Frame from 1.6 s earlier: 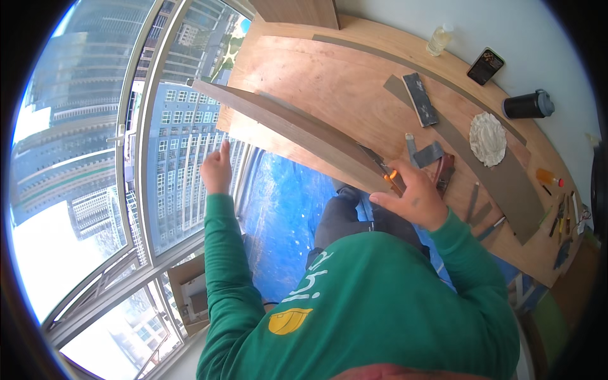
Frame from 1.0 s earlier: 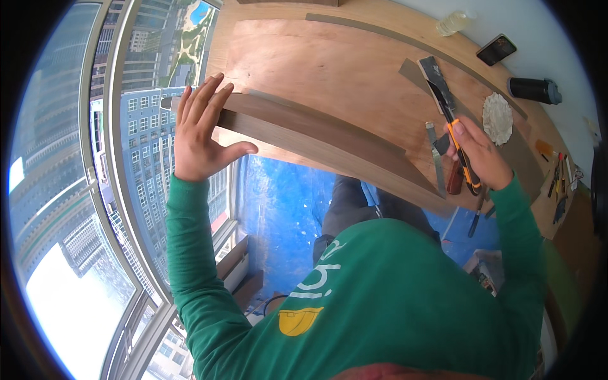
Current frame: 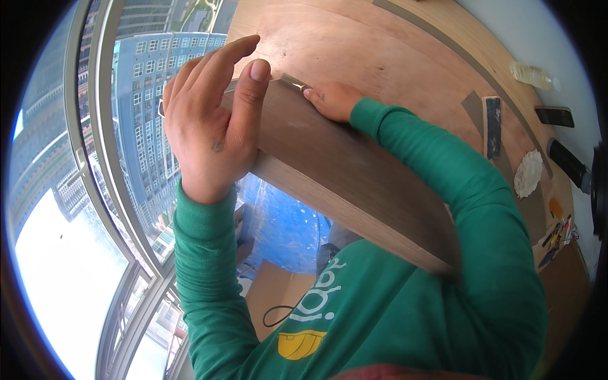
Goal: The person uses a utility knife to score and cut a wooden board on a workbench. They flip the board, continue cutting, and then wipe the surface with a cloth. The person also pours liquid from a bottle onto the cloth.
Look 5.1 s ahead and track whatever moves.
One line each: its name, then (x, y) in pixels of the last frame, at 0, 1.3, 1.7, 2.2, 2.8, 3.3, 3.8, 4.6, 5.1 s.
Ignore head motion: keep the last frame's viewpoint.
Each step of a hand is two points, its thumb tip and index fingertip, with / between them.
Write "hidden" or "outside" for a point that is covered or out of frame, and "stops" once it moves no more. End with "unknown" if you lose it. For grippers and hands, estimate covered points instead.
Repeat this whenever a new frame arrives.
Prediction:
brown wood-grain board: (347, 173) (336, 169) (330, 167) (328, 170) (343, 174) (353, 177) (356, 182) (360, 187) (361, 187)
black and orange utility knife: (306, 89) (300, 88) (304, 91) (332, 107) (379, 140) (406, 162) (426, 181) (447, 201) (459, 213)
left hand: (266, 65)/(252, 44) (258, 65)/(251, 43) (250, 69)/(245, 42) (243, 68)/(241, 44) (240, 67)/(239, 46) (243, 65)/(242, 45) (234, 67)/(236, 45) (228, 71)/(230, 48) (235, 69)/(230, 45)
right hand: (306, 92)/(318, 103) (300, 87)/(314, 101) (304, 91)/(318, 101) (333, 109)/(347, 119) (382, 143)/(394, 155) (409, 164)/(418, 176) (429, 183)/(437, 193) (449, 205)/(455, 212) (461, 216)/(461, 219)

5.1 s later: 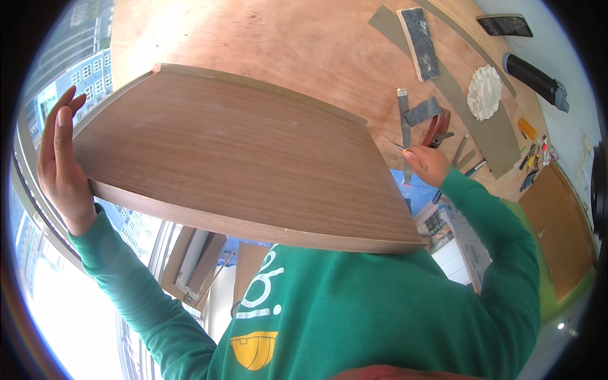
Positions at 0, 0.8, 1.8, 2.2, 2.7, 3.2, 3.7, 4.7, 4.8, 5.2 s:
brown wood-grain board: (242, 157) (192, 166) (180, 160) (191, 162) (205, 163) (232, 166) (249, 166) (249, 170) (247, 170) (242, 168)
black and orange utility knife: (405, 150) (188, 71) (177, 70) (228, 78) (320, 105) (365, 133) (382, 141) (337, 119) (330, 116) (287, 99)
left hand: (63, 113)/(70, 85) (70, 102)/(77, 87) (63, 107)/(72, 83) (62, 111)/(72, 82) (59, 116)/(71, 84) (68, 114)/(75, 84) (70, 109)/(78, 82) stops
right hand: (406, 153)/(410, 156) (187, 72)/(209, 76) (178, 70)/(200, 73) (228, 79)/(250, 82) (322, 111)/(340, 118) (367, 138)/(381, 141) (383, 147)/(394, 148) (342, 121)/(347, 124) (334, 119)/(340, 122) (288, 100)/(301, 106)

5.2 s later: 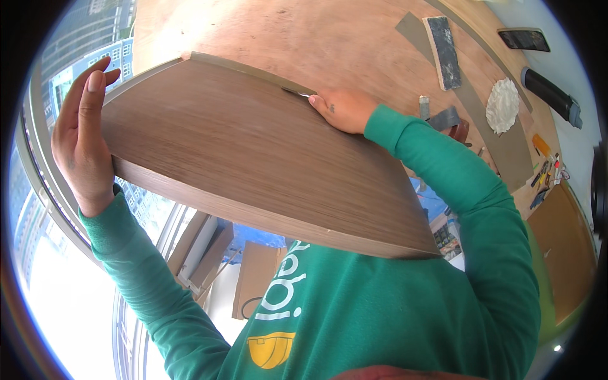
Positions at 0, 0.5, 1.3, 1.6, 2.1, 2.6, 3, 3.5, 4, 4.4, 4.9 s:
brown wood-grain board: (264, 160) (262, 159) (268, 158) (270, 157) (272, 159) (263, 156) (245, 154) (223, 152) (214, 154) stops
black and orange utility knife: (311, 97) (301, 93) (375, 131) (392, 145) (413, 158) (416, 133) (261, 66) (219, 63) (216, 63) (213, 62) (264, 78)
right hand: (312, 98)/(325, 106) (304, 95)/(319, 105) (376, 133)/(388, 140) (394, 145)/(402, 150) (414, 160)/(420, 164) (408, 124)/(404, 132) (264, 71)/(272, 73) (219, 66)/(239, 73) (216, 65)/(235, 71) (214, 63)/(235, 70) (265, 81)/(284, 87)

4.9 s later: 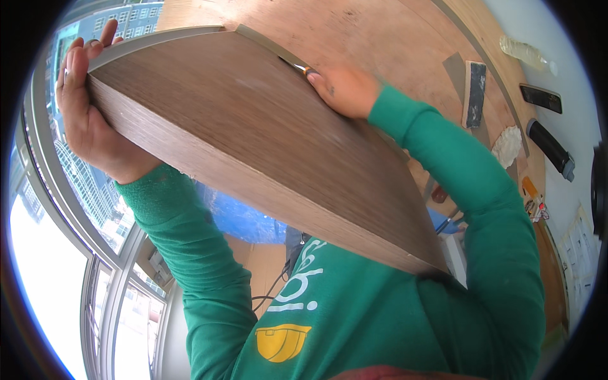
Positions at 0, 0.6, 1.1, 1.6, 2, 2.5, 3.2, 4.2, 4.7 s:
brown wood-grain board: (266, 142) (268, 147) (272, 146) (274, 142) (267, 140) (259, 137) (262, 145) (284, 159) (282, 161)
black and orange utility knife: (309, 72) (378, 133) (405, 157) (311, 58) (264, 45) (260, 44) (341, 102) (406, 167) (422, 184)
left hand: (76, 88)/(84, 41) (77, 86)/(81, 44) (83, 81)/(86, 42) (84, 72)/(84, 41) (90, 75)/(86, 42) (88, 75)/(80, 44) (77, 99)/(83, 52) (78, 106)/(83, 52) (75, 106)/(79, 58)
right hand: (312, 77)/(325, 87) (381, 139)/(391, 145) (406, 160)/(413, 165) (314, 64)/(308, 56) (268, 47)/(260, 39) (269, 48)/(261, 43) (348, 107)/(334, 93) (411, 176)/(404, 159) (426, 192)/(419, 176)

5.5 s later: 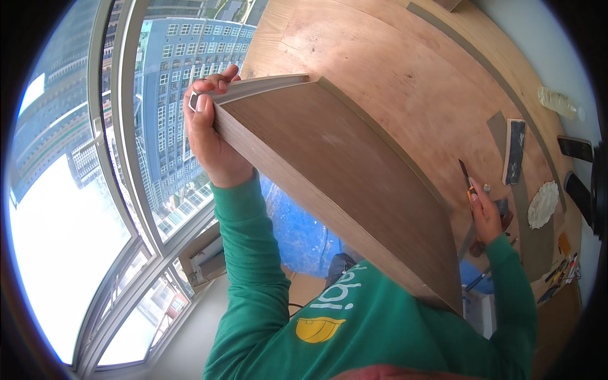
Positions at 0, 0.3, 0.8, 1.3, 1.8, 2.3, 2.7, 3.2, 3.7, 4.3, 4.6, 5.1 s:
brown wood-grain board: (347, 182) (346, 181) (340, 176) (331, 174) (330, 175) (322, 174) (320, 173) (317, 173) (317, 172) (319, 172) (333, 181) (340, 188)
black and orange utility knife: (472, 193) (460, 169) (340, 97) (339, 97) (336, 96) (366, 120) (390, 140) (339, 94) (343, 102) (424, 158) (413, 86) (431, 93)
left hand: (203, 105)/(209, 80) (202, 100)/(209, 77) (213, 106)/(209, 76) (214, 107)/(210, 75) (210, 110)/(209, 78) (200, 117)/(207, 82) (199, 120)/(206, 85) (198, 123)/(205, 87) (198, 119)/(205, 85) (197, 124)/(205, 88) (190, 126)/(204, 91) (184, 126)/(205, 96)
right hand: (475, 198)/(471, 183) (460, 173)/(456, 152) (347, 103)/(340, 92) (344, 102)/(338, 92) (343, 99)/(337, 92) (371, 126)/(364, 117) (392, 143)/(384, 129) (341, 97)/(335, 89) (347, 107)/(342, 100) (422, 160)/(416, 145) (413, 95)/(409, 71) (431, 182)/(436, 169)

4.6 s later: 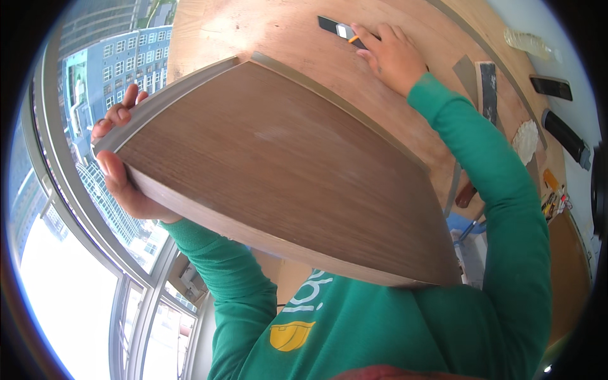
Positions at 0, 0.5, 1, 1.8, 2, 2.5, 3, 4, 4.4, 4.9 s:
brown wood-grain board: (287, 176) (299, 178) (315, 180) (347, 163) (334, 141) (319, 120) (331, 139) (325, 157) (330, 167) (347, 201)
black and orange utility knife: (361, 42) (384, 45) stops
thin laminate offcut strip: (347, 103) (333, 97) (356, 99) (470, 183) (494, 225) (445, 256) (408, 224) hidden hidden hidden
left hand: (105, 166)/(111, 118) (102, 167)/(113, 123) (104, 153)/(113, 120) (130, 116)/(118, 96) (129, 110)/(122, 96) (154, 99)/(171, 81) (208, 146)/(207, 129) (239, 169)/(226, 153) (244, 178)/(235, 161) (250, 187)/(209, 167)
right hand: (363, 51)/(353, 25) (401, 142)/(403, 127) (427, 151)/(432, 146) (468, 241)/(479, 234) (474, 259)/(477, 258) (425, 264)/(426, 264) (408, 227)/(402, 227) (412, 219)/(409, 219) (418, 211)/(415, 211) (428, 213)/(413, 207)

